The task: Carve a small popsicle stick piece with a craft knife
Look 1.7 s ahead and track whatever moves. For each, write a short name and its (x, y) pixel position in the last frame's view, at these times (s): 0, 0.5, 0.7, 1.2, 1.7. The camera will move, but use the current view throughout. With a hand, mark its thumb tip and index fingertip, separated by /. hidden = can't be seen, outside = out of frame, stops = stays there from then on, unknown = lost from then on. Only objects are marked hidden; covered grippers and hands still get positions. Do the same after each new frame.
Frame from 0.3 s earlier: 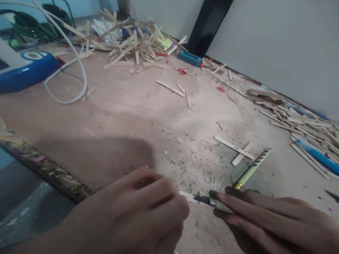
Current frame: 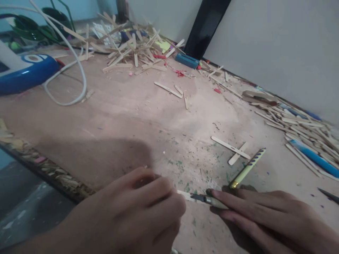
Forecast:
left hand: (183, 217)/(174, 223) (185, 216)/(181, 215) (182, 213)/(171, 222) stops

